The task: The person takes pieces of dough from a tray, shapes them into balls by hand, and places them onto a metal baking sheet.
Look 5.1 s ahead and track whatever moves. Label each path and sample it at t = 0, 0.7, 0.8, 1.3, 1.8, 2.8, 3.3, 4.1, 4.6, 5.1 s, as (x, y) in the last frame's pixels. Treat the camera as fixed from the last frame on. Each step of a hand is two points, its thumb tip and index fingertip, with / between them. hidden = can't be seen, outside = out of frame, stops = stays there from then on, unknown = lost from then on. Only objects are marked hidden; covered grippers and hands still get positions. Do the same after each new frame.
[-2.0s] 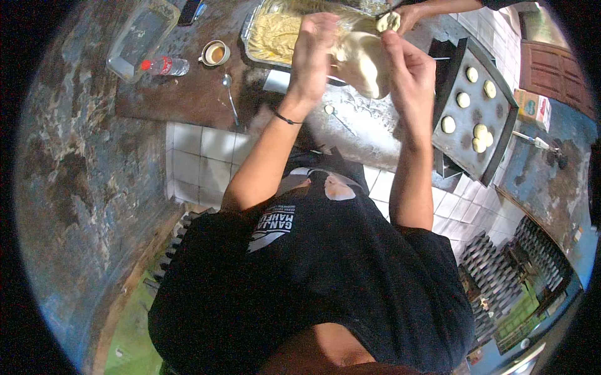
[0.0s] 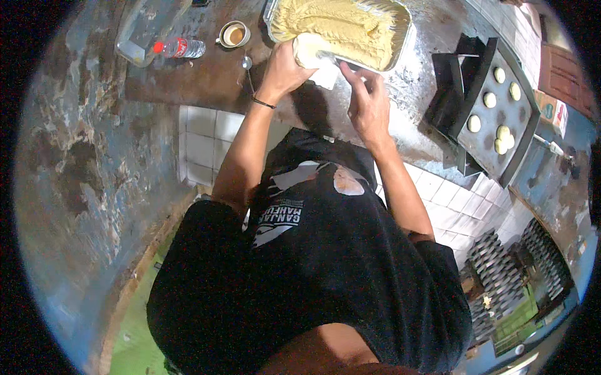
pale dough piece: (308, 50) (355, 74) (353, 76) (361, 79) (393, 75) (509, 130) (519, 101) (510, 91) stops
pale dough piece: (501, 147) (501, 147) (501, 147) (501, 147) (501, 147) (501, 147) (501, 147) (501, 147) (493, 151) (503, 115)
metal filling spoon: (332, 58) (369, 120) stops
left hand: (327, 61)/(316, 43) (355, 99)/(361, 74) (359, 102)/(370, 75) (363, 64)/(373, 59) (400, 66)/(402, 63) (509, 136)/(522, 117) (506, 130)/(519, 91) (448, 121)/(453, 88) (458, 159)/(471, 128) (501, 91)/(487, 101)
right hand: (357, 94)/(346, 66) (351, 95)/(360, 59) (363, 83)/(368, 67) (361, 92)/(369, 50) (395, 92)/(405, 55) (512, 164)/(517, 148) (516, 102)/(520, 97) (512, 135)/(511, 129) (493, 153)/(490, 150) (493, 116)/(493, 114)

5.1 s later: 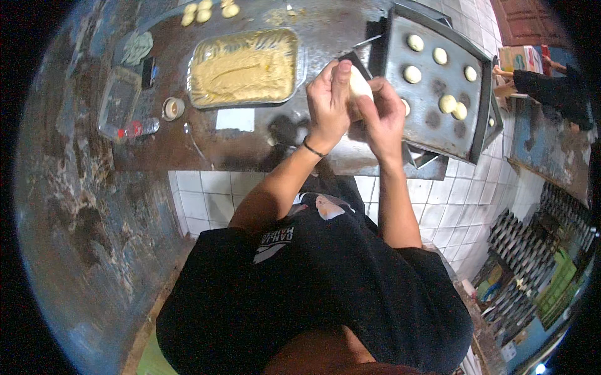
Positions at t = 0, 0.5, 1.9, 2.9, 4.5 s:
pale dough piece: (358, 86) (236, 125) (193, 132) (223, 122) (189, 133)
metal filling spoon: (269, 154) (269, 154) (247, 99) hidden (290, 146)
left hand: (344, 62)/(351, 82) (238, 101)/(246, 85) (204, 136)/(201, 127) (229, 131)/(229, 117) (198, 129)/(207, 114)
right hand: (352, 95)/(359, 91) (223, 99)/(232, 109) (252, 94)/(253, 88) (254, 143)/(260, 112) (194, 126)/(195, 101)

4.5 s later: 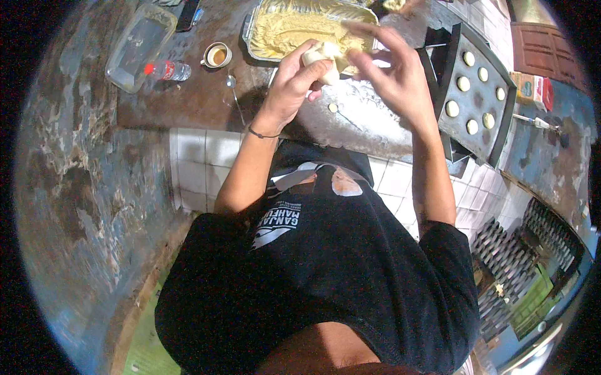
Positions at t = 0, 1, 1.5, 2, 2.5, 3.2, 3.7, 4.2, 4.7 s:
pale dough piece: (322, 63) (491, 95) (493, 106) (487, 98) (471, 94) (480, 99) stops
pale dough piece: (488, 120) (488, 120) (488, 120) (488, 120) (488, 120) (455, 102) (379, 48) (308, 72) (254, 67)
metal filling spoon: (349, 120) (349, 120) (349, 120) (349, 120) (349, 120) (349, 120) (349, 120) (348, 107) (322, 53)
left hand: (330, 63)/(333, 54) (512, 120)/(516, 91) (498, 120)/(506, 99) (480, 109)/(492, 85) (457, 112)/(456, 76) (474, 86)/(468, 89) (371, 7)/(374, 16) (319, 73)/(316, 58) (266, 68)/(266, 58)
right hand: (348, 57)/(349, 32) (486, 97)/(482, 82) (504, 130)/(506, 121) (487, 100)/(491, 95) (470, 88)/(479, 79) (468, 107)/(466, 101) (404, 10)/(388, 20) (353, 114)/(353, 107) (334, 62)/(324, 52)

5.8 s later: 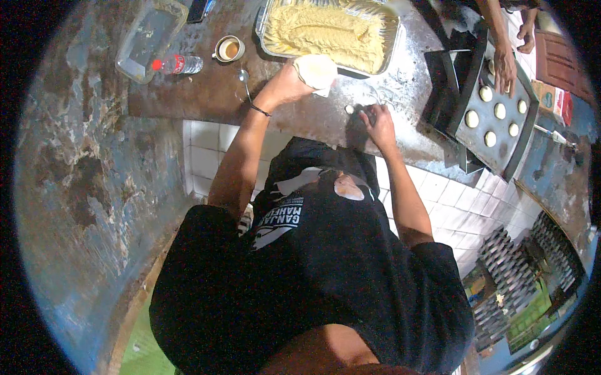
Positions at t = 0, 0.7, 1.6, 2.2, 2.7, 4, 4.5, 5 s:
pale dough piece: (316, 71) (383, 86) (493, 143) (496, 146) (480, 141) (513, 159) stops
metal filling spoon: (363, 110) (365, 124) stops
square metal baking sheet: (497, 109) (497, 109) (497, 109) (497, 109) (497, 109) (524, 163) (503, 132) (515, 145)
left hand: (330, 84)/(329, 67) (406, 101)/(406, 92) (535, 199)/(542, 187) (524, 180)/(535, 166) (499, 118)/(504, 94) (514, 161)/(513, 143) (498, 185)/(502, 172) (485, 182)/(487, 171)
right hand: (361, 113)/(369, 102) (415, 121)/(438, 79) (527, 173)/(526, 162) (525, 191)/(530, 182) (495, 150)/(505, 146) (508, 194)/(509, 194) (498, 160)/(497, 160) (516, 151)/(516, 144)

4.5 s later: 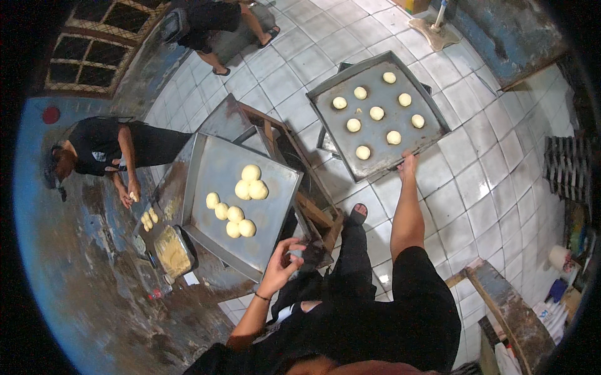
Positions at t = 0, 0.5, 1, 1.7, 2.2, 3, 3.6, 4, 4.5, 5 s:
pale dough piece: (247, 228) (247, 228) (252, 224) (176, 296) (174, 299) (170, 289) (169, 288) (164, 292) (171, 303) (152, 312)
metal filling spoon: (216, 286) (216, 286) (216, 286) (216, 286) (200, 279) (177, 268) (171, 276) (165, 290) (189, 289) (215, 287)
square metal baking sheet: (377, 115) (370, 129) stops
left hand: (302, 261)/(298, 240) (276, 276)/(274, 262) (217, 270)/(218, 261) (163, 284)/(173, 283) (182, 299)/(173, 291) (172, 287)/(172, 284) (172, 287)/(171, 284) (170, 289)/(167, 286) (178, 304)/(177, 297) (156, 309)/(157, 302)
right hand: (404, 151)/(409, 148) (306, 183)/(304, 172) (258, 228)/(257, 219) (169, 289)/(172, 287) (160, 290)/(171, 285) (184, 266)/(182, 263) (174, 273)/(176, 272) (178, 291)/(172, 290) (182, 310)/(171, 294) (153, 311)/(151, 303)

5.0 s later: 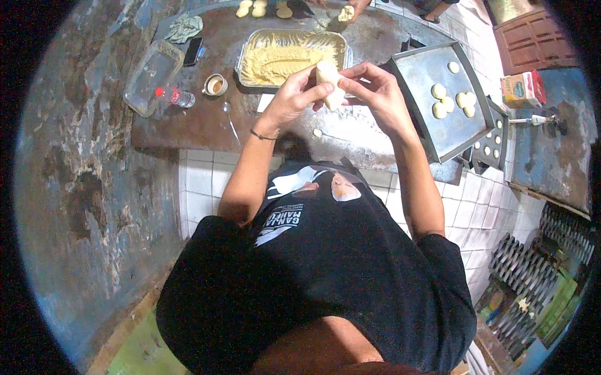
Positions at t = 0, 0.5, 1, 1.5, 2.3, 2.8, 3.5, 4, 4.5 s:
pale dough piece: (329, 84) (279, 70) (336, 56) (439, 88) (437, 131) stops
pale dough piece: (439, 111) (439, 111) (439, 111) (439, 111) (439, 111) (434, 109) (344, 62) (298, 87) (247, 99)
metal filling spoon: (333, 137) (333, 137) (333, 137) (333, 137) (333, 137) (333, 137) (333, 137) (336, 100) (340, 91)
left hand: (331, 88)/(335, 81) (279, 64)/(290, 57) (365, 73)/(363, 48) (447, 104)/(445, 70) (405, 114)/(407, 88) (404, 112)/(400, 88) (332, 36)/(345, 53) (309, 96)/(306, 79) (261, 102)/(258, 99)
right hand: (341, 84)/(340, 71) (295, 59)/(300, 57) (346, 66)/(353, 50) (425, 102)/(420, 95) (424, 135)/(439, 123) (437, 115)/(435, 111) (346, 50)/(345, 55) (319, 93)/(331, 96) (340, 90)/(338, 85)

